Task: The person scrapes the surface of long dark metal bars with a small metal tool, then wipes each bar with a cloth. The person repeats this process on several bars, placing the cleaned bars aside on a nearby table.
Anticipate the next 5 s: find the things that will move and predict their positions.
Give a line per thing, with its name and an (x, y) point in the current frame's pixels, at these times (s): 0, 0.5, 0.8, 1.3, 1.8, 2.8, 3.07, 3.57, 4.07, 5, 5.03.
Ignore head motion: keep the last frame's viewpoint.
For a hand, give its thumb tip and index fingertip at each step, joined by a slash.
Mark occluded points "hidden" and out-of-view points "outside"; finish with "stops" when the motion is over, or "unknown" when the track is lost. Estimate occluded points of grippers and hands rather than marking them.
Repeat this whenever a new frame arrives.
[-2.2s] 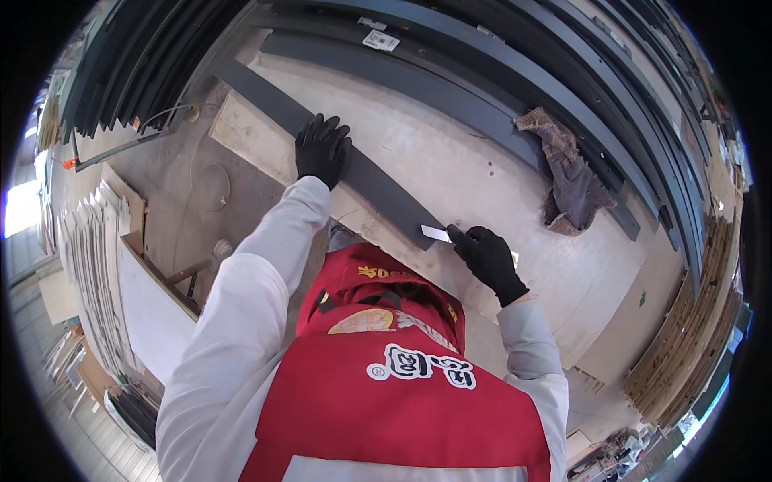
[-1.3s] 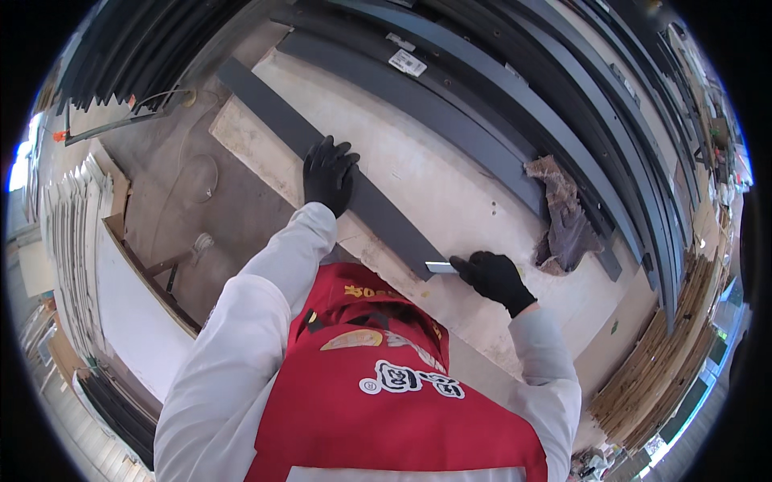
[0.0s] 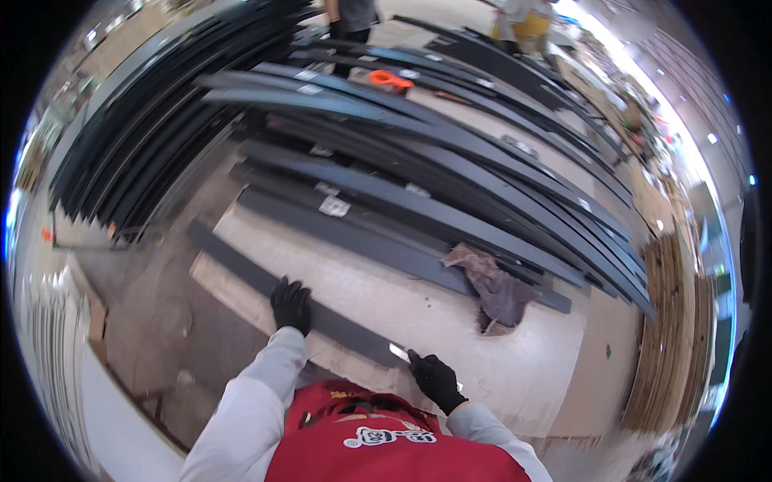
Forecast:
dark gray flat bar with label: (302, 308) (294, 301) (293, 300) (293, 297) (291, 295) (289, 304) stops
small metal scraper blade: (408, 358) (396, 368) (401, 359) (425, 357) (435, 365) (452, 378) (458, 369) (464, 376) stops
left hand: (306, 298)/(306, 292) (302, 295)/(302, 291) (300, 293)/(300, 290) (299, 288)/(300, 286) (297, 286)/(293, 279) (301, 300)/(300, 293) stops
right hand: (415, 370)/(411, 353) (404, 380)/(398, 362) (407, 372)/(404, 355) (424, 370)/(429, 356) (437, 436)/(430, 441) (441, 387)/(443, 387) (449, 380)/(447, 383) stops

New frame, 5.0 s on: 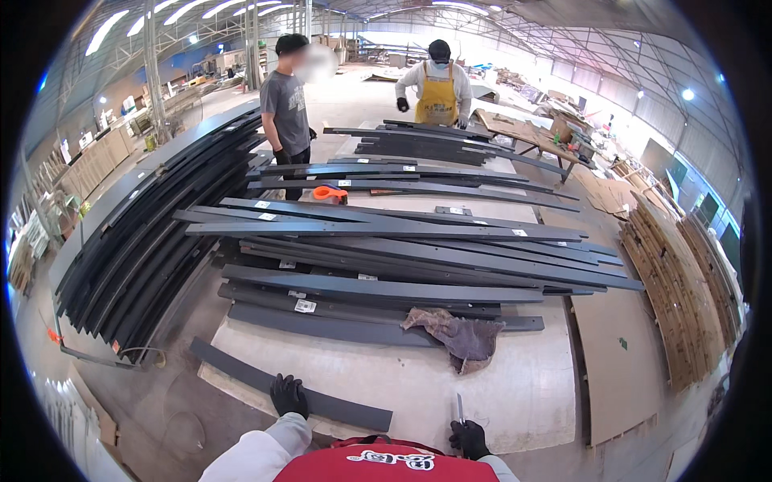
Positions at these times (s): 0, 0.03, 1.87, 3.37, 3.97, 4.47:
small metal scraper blade: (462, 418) (461, 418) (468, 411) (324, 388) (289, 376) (213, 335)
left hand: (300, 389)/(299, 382) (300, 389)/(299, 383) (313, 396)/(300, 376) (287, 403)/(280, 380) (323, 417)/(322, 402) (337, 425)/(335, 411)
right hand: (453, 423)/(454, 429) (453, 423)/(454, 429) (462, 425)/(461, 418) (331, 387)/(328, 384) (297, 375)/(289, 372) (217, 336)/(213, 330)

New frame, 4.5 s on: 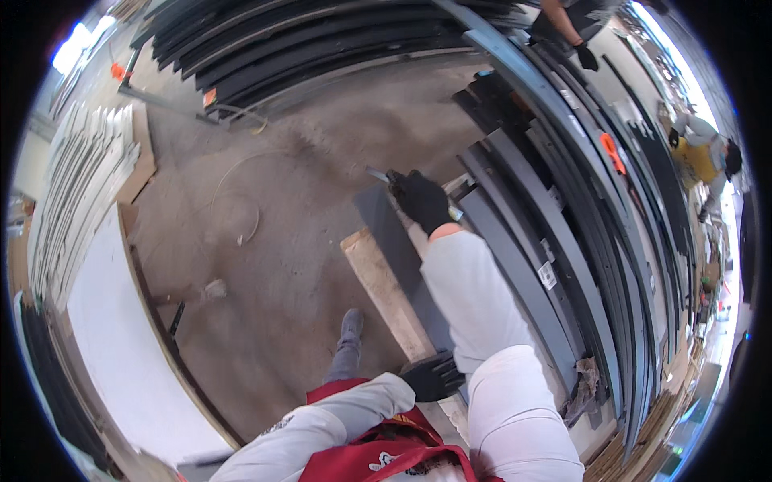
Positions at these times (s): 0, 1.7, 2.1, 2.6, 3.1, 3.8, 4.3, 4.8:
dark gray flat bar with label: (420, 295) (444, 331) (436, 333) (429, 326) (442, 350) (448, 340) (453, 346) (450, 339)
small metal scraper blade: (392, 181) (472, 389) (486, 413) (499, 435) (510, 454) (516, 437) (503, 442) (445, 461)
left hand: (448, 391)/(460, 378) (380, 289)/(383, 266) (448, 352)/(469, 339) (336, 195)/(332, 175) (366, 208)/(361, 193) (457, 374)/(481, 347) (473, 425)/(498, 417) (390, 283)/(434, 259)
right hand: (400, 188)/(397, 174) (456, 397)/(481, 380) (467, 425)/(493, 408) (488, 434)/(509, 429) (513, 440)/(508, 441) (511, 427)/(513, 423) (507, 435)/(506, 424) (470, 456)/(471, 452)

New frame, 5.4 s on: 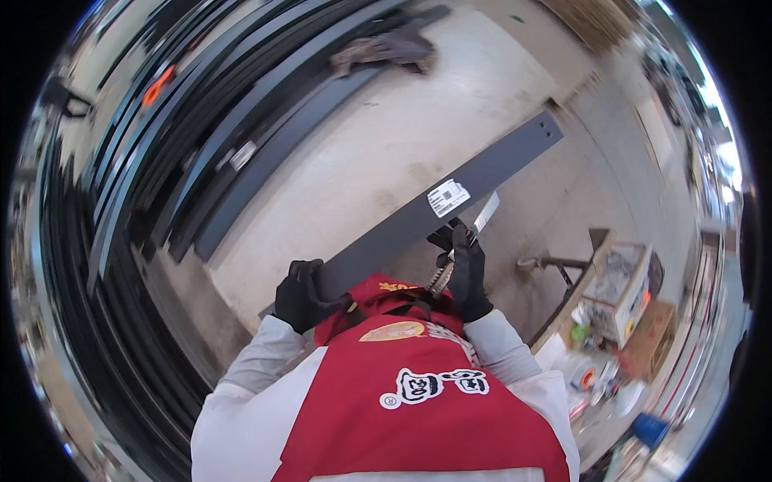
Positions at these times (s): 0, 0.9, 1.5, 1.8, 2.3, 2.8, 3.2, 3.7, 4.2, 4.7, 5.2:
dark gray flat bar with label: (410, 223) (548, 381) (532, 379) hidden hidden hidden hidden hidden hidden hidden hidden
dark gray flat bar with label: (271, 157) (271, 157) (271, 157) (271, 157) (290, 150) (310, 170) (353, 210) (353, 198) (350, 219) (352, 221) (346, 221)
small metal scraper blade: (468, 239) (525, 385) (529, 327) (528, 293) (523, 232) (454, 112) (426, 82) (436, 95) (447, 95) (455, 96) (454, 105)
brown cloth rag: (388, 52) (388, 52) (388, 52) (388, 52) (388, 52) (388, 52) (432, 86) (414, 82) (412, 109) (268, 267) (239, 315)
left hand: (345, 298)/(318, 262) (507, 361)/(527, 345) (494, 316)/(500, 301) (456, 258)/(459, 242) (303, 168)/(275, 146) (324, 189)/(300, 170) (337, 244)/(320, 234) (391, 165)/(364, 153) (436, 131)/(422, 112) (293, 262)/(277, 264) (255, 317)/(238, 319)
right hand: (455, 229)/(445, 222) (539, 380)/(537, 377) (527, 373)/(524, 378) (536, 343)/(535, 347) (517, 224)/(520, 221) (443, 113)/(447, 103) (429, 83)/(431, 75) (426, 108)/(424, 106) (441, 104)/(441, 107) (443, 101)/(444, 103) (440, 106)/(446, 110)

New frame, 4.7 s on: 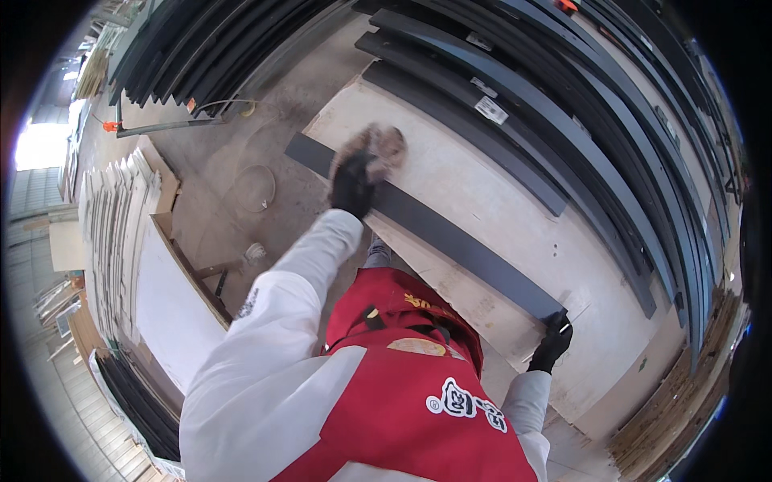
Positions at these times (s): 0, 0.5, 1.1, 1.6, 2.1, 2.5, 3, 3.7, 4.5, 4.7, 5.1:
dark gray flat bar with label: (432, 229) (431, 222) (430, 225) (429, 221) (444, 210) (437, 198) (440, 207) (448, 222) (436, 217) (412, 213) (413, 214)
small metal scraper blade: (564, 325) (555, 327) (544, 347) (531, 304) (544, 336) (547, 340) (546, 340) (541, 332) (538, 329) (539, 331) (512, 323)
brown cloth rag: (368, 157) (313, 126) (521, 297) (481, 292) (492, 251) (408, 148) (332, 109) (521, 317) (597, 233) stops
left hand: (379, 176)/(375, 158) (314, 139)/(308, 121) (524, 339)/(541, 329) (469, 292)/(477, 280) (476, 277)/(495, 258) (407, 161)/(406, 140) (344, 110)/(340, 89) (528, 344)/(545, 328) (442, 245)/(471, 215) (430, 245)/(452, 216) (449, 222)/(448, 215)
right hand: (559, 314)/(558, 314) (554, 313)/(550, 317) (557, 338)/(548, 325) (523, 320)/(542, 297) (546, 317)/(536, 321) (550, 322)/(542, 327) (549, 323)/(540, 328) (562, 339)/(548, 316) (531, 319)/(532, 305) (528, 328)/(538, 310) (509, 336)/(520, 318)

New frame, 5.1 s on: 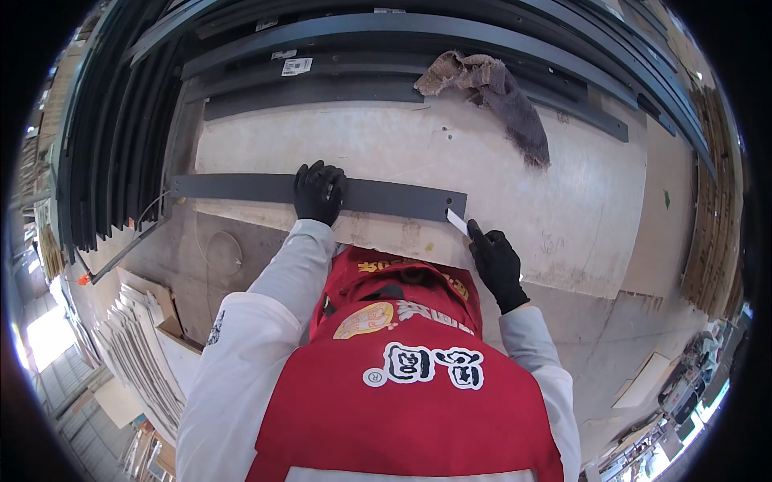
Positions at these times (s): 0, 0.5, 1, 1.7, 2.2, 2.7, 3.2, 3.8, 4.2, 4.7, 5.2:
dark gray flat bar with label: (321, 192) (322, 193) (320, 201) (320, 200) (311, 199) (300, 194) (294, 185) (312, 173) (280, 186) (359, 195) (451, 220)
small metal scraper blade: (468, 233) (469, 227) (475, 218) (398, 183) (411, 194) (317, 173) (249, 165) (208, 127) (286, 133) (376, 199) (354, 223)
left hand: (339, 178)/(337, 173) (337, 180)/(336, 175) (336, 188)/(336, 185) (338, 189)/(339, 185) (338, 197)/(331, 169) (356, 224)/(340, 193) (375, 232)/(368, 199) (381, 235)/(381, 210) (223, 177)/(217, 170) (283, 180)/(266, 153) (336, 212)/(348, 174)
right hand: (475, 247)/(472, 222) (478, 239)/(473, 216) (491, 224)/(474, 210) (416, 182)/(399, 182) (425, 188)/(401, 188) (333, 168)/(316, 171) (257, 159)/(250, 161) (199, 131)/(201, 125) (272, 134)/(280, 125) (363, 215)/(378, 186) (348, 243)/(360, 221)

